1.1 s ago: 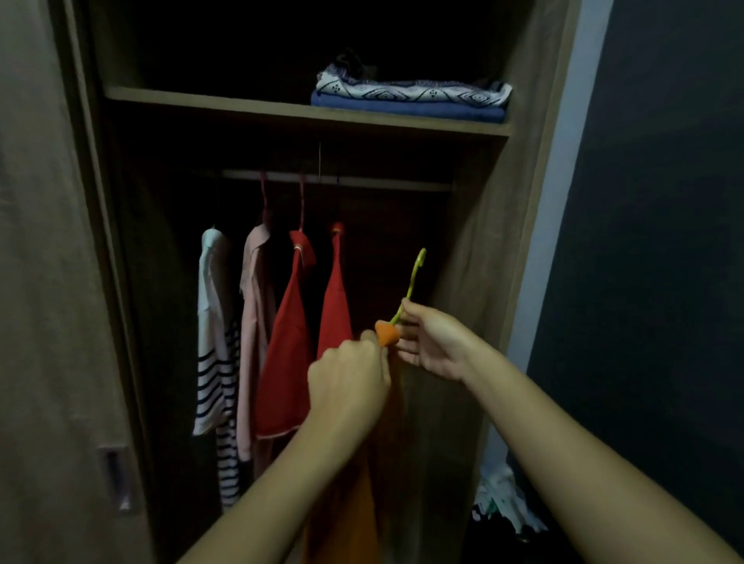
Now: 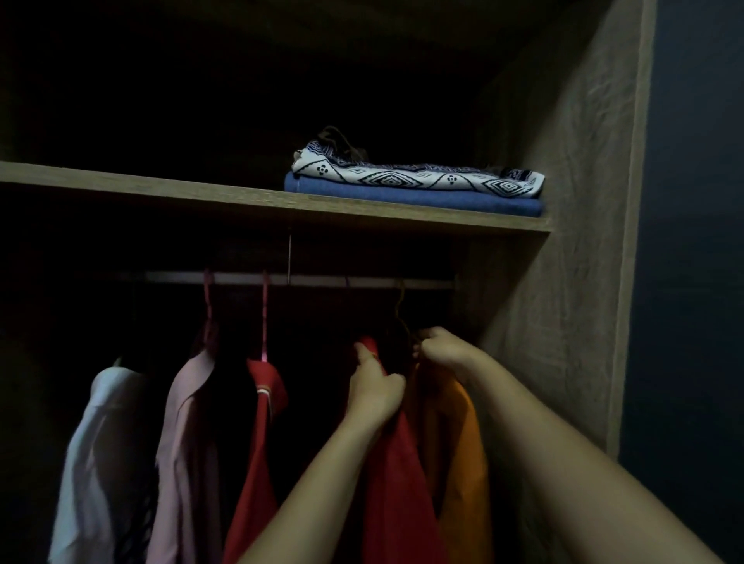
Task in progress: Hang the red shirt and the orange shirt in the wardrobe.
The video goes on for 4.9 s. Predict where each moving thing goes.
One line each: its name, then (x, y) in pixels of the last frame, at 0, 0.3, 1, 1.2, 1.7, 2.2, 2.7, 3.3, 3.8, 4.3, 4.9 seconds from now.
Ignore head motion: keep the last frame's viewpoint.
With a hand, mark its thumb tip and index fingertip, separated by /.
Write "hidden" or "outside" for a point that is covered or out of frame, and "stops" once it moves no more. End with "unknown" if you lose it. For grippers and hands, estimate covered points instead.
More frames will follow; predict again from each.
orange shirt on a green hanger: (451, 471) (444, 480) (437, 494) (456, 508) stops
red shirt with dark-striped collar: (395, 488) (377, 486) (355, 488) (373, 502) (375, 526) (361, 497) (376, 512) (376, 512) (376, 512) (376, 512) hidden
red polo shirt with white trim: (256, 483) (256, 483) (256, 483) (256, 483) (272, 560) (291, 513) (295, 518) (295, 518) (295, 518) (295, 518) hidden
left hand: (393, 379)/(353, 344) (383, 369)/(338, 338) outside/(379, 554) outside/(372, 542) (295, 422)/(282, 392) outside/(298, 563) outside outside outside outside outside
right hand: (425, 354)/(409, 356) (422, 356)/(423, 359) outside outside/(491, 524) (383, 414)/(391, 398) outside/(391, 557) outside outside outside outside outside

